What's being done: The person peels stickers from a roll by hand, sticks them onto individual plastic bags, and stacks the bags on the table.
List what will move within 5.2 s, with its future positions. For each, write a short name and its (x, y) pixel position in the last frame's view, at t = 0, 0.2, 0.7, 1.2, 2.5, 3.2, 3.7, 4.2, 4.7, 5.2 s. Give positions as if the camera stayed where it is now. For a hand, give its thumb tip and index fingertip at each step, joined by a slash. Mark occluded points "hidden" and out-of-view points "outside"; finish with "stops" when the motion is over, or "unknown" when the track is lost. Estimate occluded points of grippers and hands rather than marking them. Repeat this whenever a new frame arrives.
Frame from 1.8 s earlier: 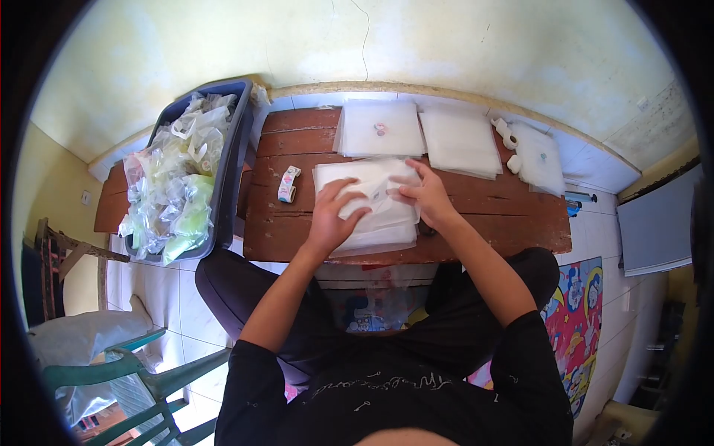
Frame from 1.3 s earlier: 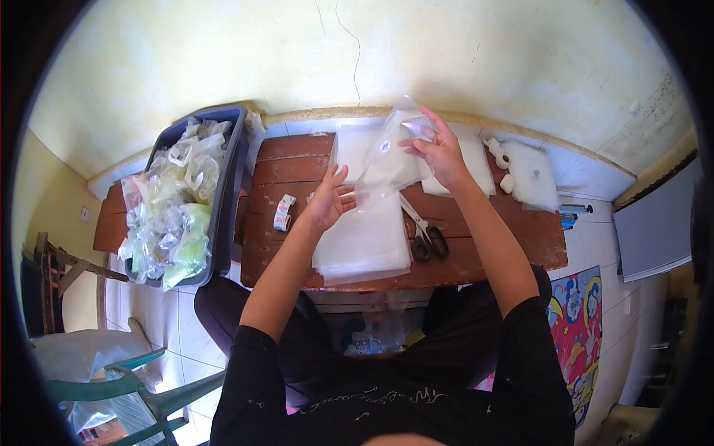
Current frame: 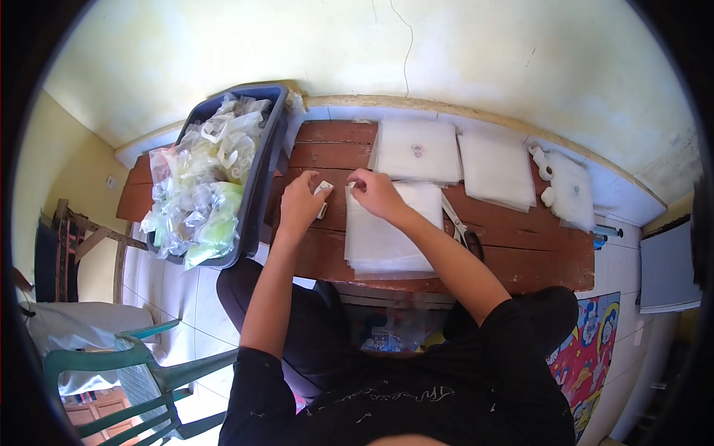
roll of stickers: (324, 196) (323, 194) (383, 207) (410, 224) (412, 240) (412, 227) (405, 227) (403, 218) (355, 199) (333, 208)
small blue sticker: hidden hidden hidden hidden (422, 233) (417, 223) (418, 220) (420, 218) (409, 220) (401, 232)
left hand: (330, 191)/(319, 177) (331, 212)/(314, 190) (389, 218)/(385, 185) (410, 239)/(409, 211) (417, 258)/(417, 234) (413, 235)/(417, 232) (412, 237)/(415, 232) (401, 227)/(400, 215) (353, 216)/(356, 204) (382, 217)/(374, 202)
right hand: (352, 188)/(350, 181) (336, 210)/(333, 192) (392, 219)/(393, 192) (417, 236)/(413, 212) (429, 227)/(424, 222) (424, 233)/(425, 225) (420, 235)/(420, 231) (428, 219)/(427, 214) (419, 224)/(414, 220) (407, 230)/(408, 221)

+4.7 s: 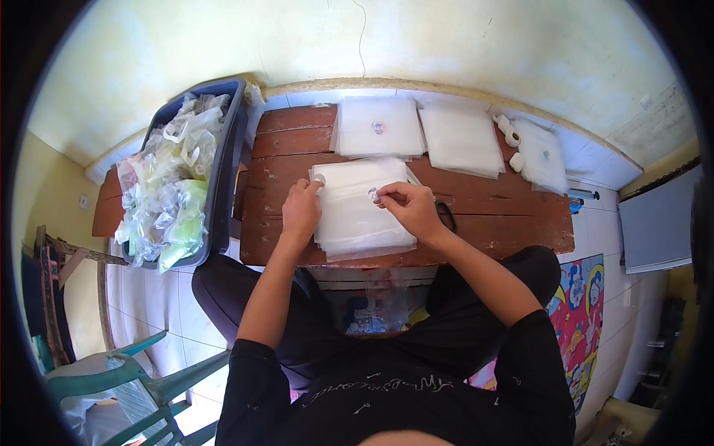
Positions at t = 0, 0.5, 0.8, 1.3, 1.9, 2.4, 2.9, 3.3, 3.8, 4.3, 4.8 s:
roll of stickers: (318, 181) (297, 192) stops
small blue sticker: (373, 194) (366, 207) (367, 206) (363, 194) (362, 198) (364, 197) (370, 199) (365, 207) stops
left hand: (318, 198)/(320, 186) (346, 194)/(337, 181) (365, 208)/(361, 203) (356, 195)/(359, 197) (357, 197)/(362, 200) (355, 197)/(361, 199) (347, 210)/(349, 190) (353, 218)/(358, 203) (354, 218)/(359, 206) (353, 218)/(360, 205) (355, 216)/(357, 197)
right hand: (383, 196)/(378, 193) (372, 205)/(372, 195) (370, 208)/(370, 196) (369, 195)/(369, 198) (366, 196)/(368, 199) (368, 195)/(369, 194) (374, 195)/(376, 201) (369, 203)/(370, 209) (369, 203)/(372, 203) (373, 200)/(382, 196) (394, 212)/(408, 189)

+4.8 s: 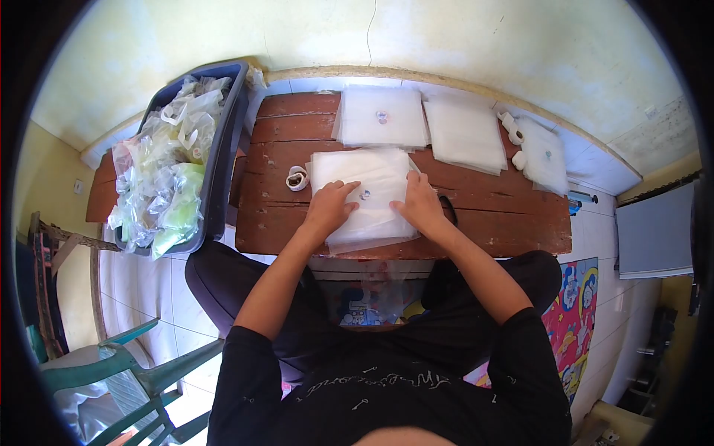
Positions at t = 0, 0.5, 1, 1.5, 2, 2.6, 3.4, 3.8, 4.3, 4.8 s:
clear plastic bag: (366, 197) (379, 194) (396, 184) (397, 185) (392, 174) (393, 123) (382, 118) stops
small blue sticker: (366, 195) (377, 189) (402, 175) (401, 179) (394, 162) (394, 128) (382, 119) stops
left hand: (355, 206)/(358, 186) (345, 182)/(343, 171) (347, 198)/(348, 179) (349, 194)/(347, 179) (365, 161)/(379, 163) (363, 129)/(357, 112) (354, 166)/(350, 140) (360, 212)/(353, 170) (354, 204)/(342, 167) (345, 190)/(338, 169)
right hand: (396, 203)/(410, 180) (417, 179)/(417, 169) (441, 163)/(441, 163) (426, 172)/(422, 160) (442, 159)/(435, 142) (427, 125)/(424, 114) (412, 143)/(416, 139) (408, 182)/(421, 172) (406, 188)/(418, 177) (400, 188)/(406, 183)

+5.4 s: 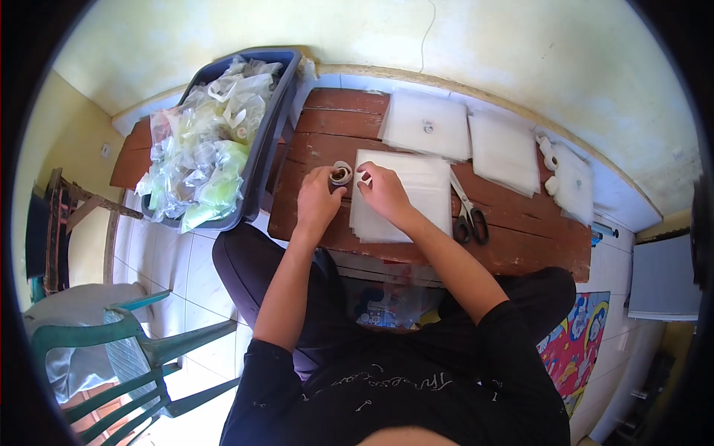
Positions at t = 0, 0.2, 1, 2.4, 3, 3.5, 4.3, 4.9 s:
roll of stickers: (340, 174) (345, 173) (401, 191) (395, 193) (397, 194) (396, 203) (339, 155) (327, 166)
left hand: (341, 188)/(335, 172) (347, 186)/(341, 168) (404, 197)/(402, 181) (402, 189)/(401, 194) (404, 187)/(404, 190) (405, 197)/(404, 196) (349, 175)/(341, 165) (410, 199)/(408, 193)
right hand: (361, 183)/(362, 176) (354, 179)/(348, 166) (408, 201)/(406, 175) (415, 184)/(415, 178) (411, 193)/(413, 185) (415, 195)/(414, 193) (418, 189)/(416, 185) (416, 198)/(418, 188)

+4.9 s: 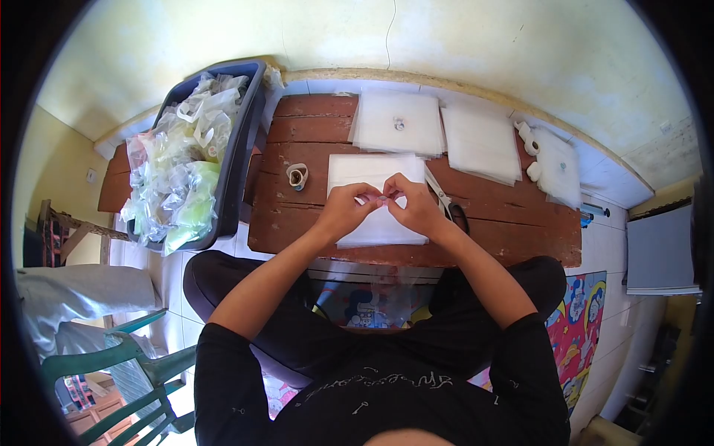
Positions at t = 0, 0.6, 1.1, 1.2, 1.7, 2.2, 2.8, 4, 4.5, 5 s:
clear plastic bag: (377, 201) (377, 201) (377, 201) (377, 201) (377, 201) (377, 201) (377, 201) (385, 199) (411, 175) (424, 183)
small pink sticker: (383, 200) (378, 193) (392, 194) (393, 196) (382, 201) (382, 202) (382, 201) (383, 197) (401, 169) (424, 178)
left hand: (381, 201)/(379, 196) (371, 189)/(374, 192) (366, 206)/(370, 191) (367, 212)/(371, 198) (367, 216)/(371, 205) (366, 216)/(374, 204) (365, 216)/(380, 203) (364, 212)/(368, 197) (367, 179)/(350, 161) (394, 181)/(397, 180)
right hand: (387, 200)/(388, 190) (385, 195)/(386, 195) (399, 193)/(397, 198) (400, 195)/(399, 199) (387, 200)/(388, 207) (387, 200)/(390, 207) (387, 198)/(397, 196) (417, 185)/(421, 173) (430, 157)/(425, 161) (457, 153)/(454, 155)

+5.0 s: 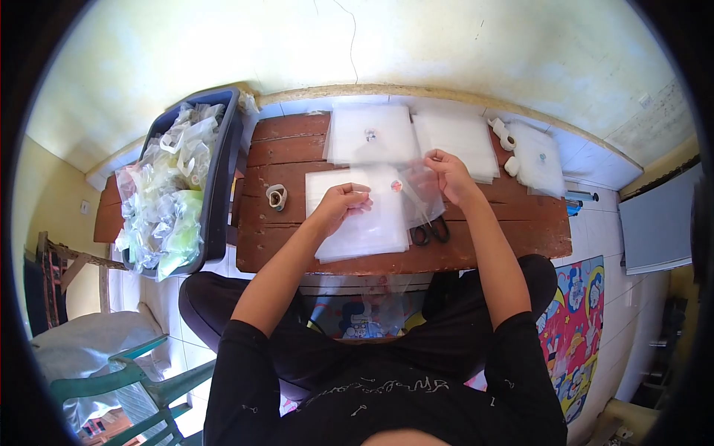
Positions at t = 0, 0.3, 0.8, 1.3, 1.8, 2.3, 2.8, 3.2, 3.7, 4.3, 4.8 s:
roll of stickers: (276, 197) (276, 197) (276, 197) (276, 197) (276, 197) (276, 197) (276, 197) (280, 193) (292, 191) (378, 197) (379, 200)
clear plastic bag: (396, 192) (383, 172) (368, 133) stops
small pink sticker: (396, 186) (383, 170) (367, 133) stops
left hand: (367, 193)/(371, 191) (355, 173)/(354, 171) (334, 134)/(330, 121) (334, 135)/(324, 100) (338, 132)/(344, 115) (340, 135)/(341, 127) (343, 195)/(341, 188) (288, 204)/(284, 190) (294, 201)/(289, 189) (377, 206)/(372, 191) (377, 210)/(375, 199)
right hand: (426, 158)/(424, 161) (419, 154)/(419, 153) (401, 125)/(403, 121) (403, 130)/(401, 115) (407, 133)/(404, 126) (403, 134)/(401, 128) (369, 180)/(367, 175) (314, 205)/(310, 196) (295, 205)/(288, 192) (380, 193)/(389, 160) (382, 184)/(386, 159)

